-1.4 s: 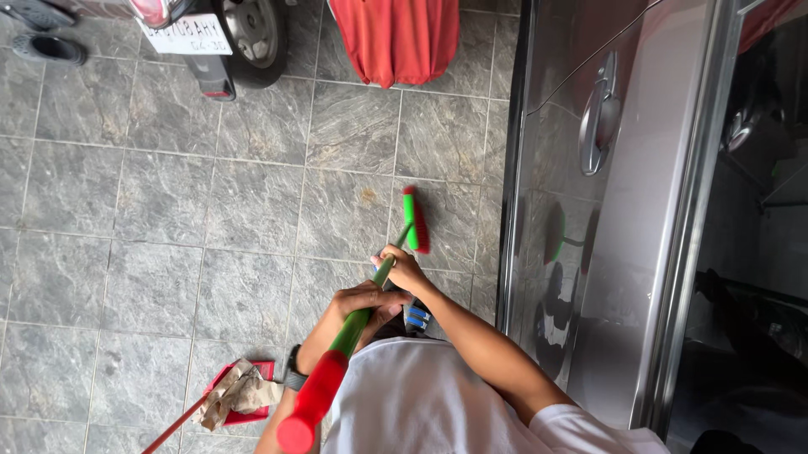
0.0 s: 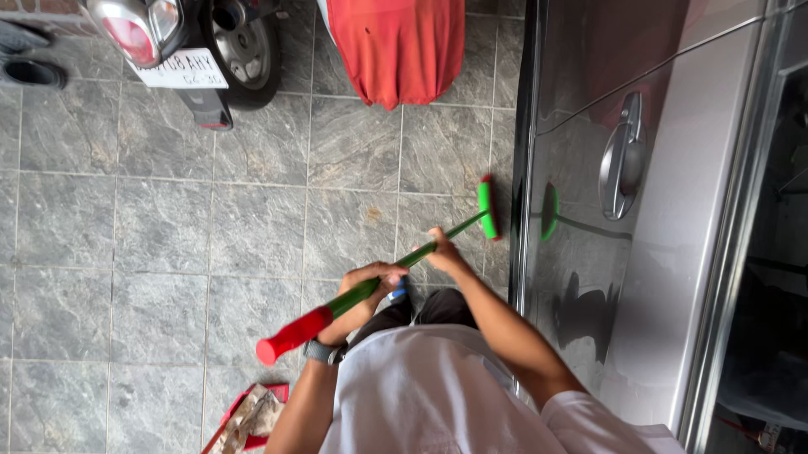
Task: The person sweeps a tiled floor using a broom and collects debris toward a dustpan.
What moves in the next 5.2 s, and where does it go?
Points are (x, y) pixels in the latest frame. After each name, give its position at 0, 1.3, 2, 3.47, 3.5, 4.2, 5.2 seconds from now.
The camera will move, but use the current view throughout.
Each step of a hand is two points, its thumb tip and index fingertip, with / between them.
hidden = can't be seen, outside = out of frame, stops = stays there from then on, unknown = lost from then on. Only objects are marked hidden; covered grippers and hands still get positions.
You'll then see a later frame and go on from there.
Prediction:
green and red broom: (412, 259) (427, 185) (421, 162) (364, 124) (360, 123) (371, 135) (351, 197)
left hand: (399, 279)/(406, 273) (439, 179)/(445, 162) (426, 155)/(433, 145) (372, 102)/(378, 90) (368, 101)/(375, 88) (365, 120)/(373, 99) (363, 189)/(353, 171)
right hand: (415, 249)/(430, 239) (428, 186)/(438, 188) (421, 177)/(425, 175) (360, 144)/(367, 148) (354, 145)/(362, 150) (368, 155)/(385, 153) (350, 211)/(360, 203)

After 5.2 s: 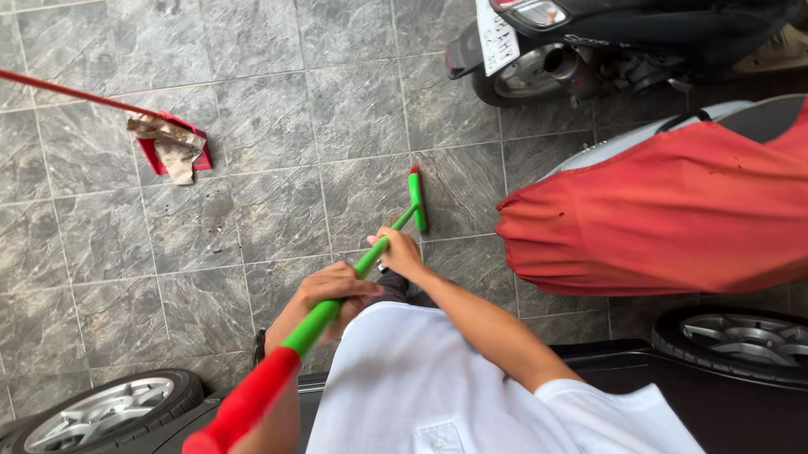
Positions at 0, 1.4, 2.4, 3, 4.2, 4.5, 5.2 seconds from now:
green and red broom: (371, 256) (447, 249) (394, 280) (390, 292) (335, 303) (384, 275) (334, 300)
left hand: (363, 298)/(377, 290) (471, 283)/(473, 274) (392, 333)/(402, 328) (373, 331)/(380, 333) (325, 368)/(325, 362) (361, 330)/(365, 320) (319, 380)/(313, 349)
right hand: (368, 238)/(378, 246) (438, 230)/(445, 222) (389, 263)/(399, 261) (397, 266)/(411, 264) (344, 283)/(354, 274) (399, 261)/(399, 249) (349, 279)/(358, 271)

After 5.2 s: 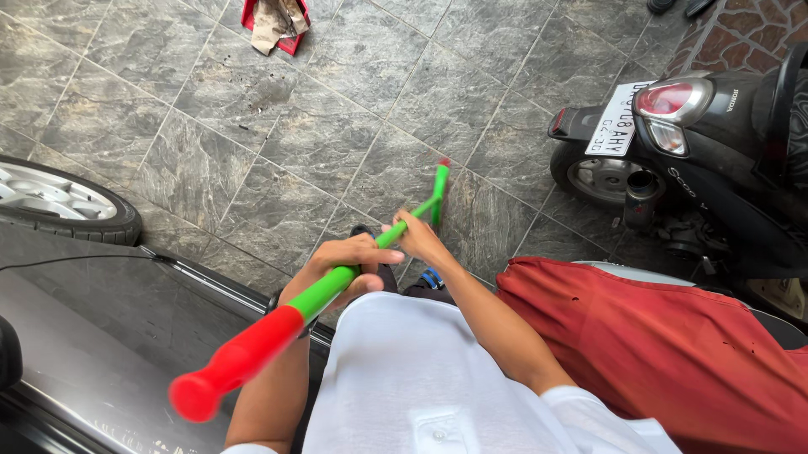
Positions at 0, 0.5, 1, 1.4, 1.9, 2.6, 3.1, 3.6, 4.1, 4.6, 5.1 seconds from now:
green and red broom: (389, 236) (380, 241) (359, 224) (359, 218) (329, 207) (316, 205) (405, 207) (384, 193) (465, 207) (502, 176) (497, 153)
left hand: (384, 288)/(396, 259) (381, 270)/(389, 247) (326, 263)/(341, 226) (355, 235)/(362, 225) (321, 284)/(331, 260) (301, 217)/(307, 206) (391, 211)/(383, 217) (408, 221)/(379, 232) (485, 213)/(461, 220) (545, 182)/(520, 190) (532, 143)/(512, 150)
right hand: (386, 229)/(397, 229) (374, 245)/(376, 237) (370, 228)/(375, 224) (358, 218)/(369, 217) (331, 200)/(344, 202) (319, 202)/(331, 206) (417, 206)/(424, 193) (369, 190)/(383, 192) (451, 203)/(461, 205) (477, 181)/(486, 181) (475, 158)/(484, 166)

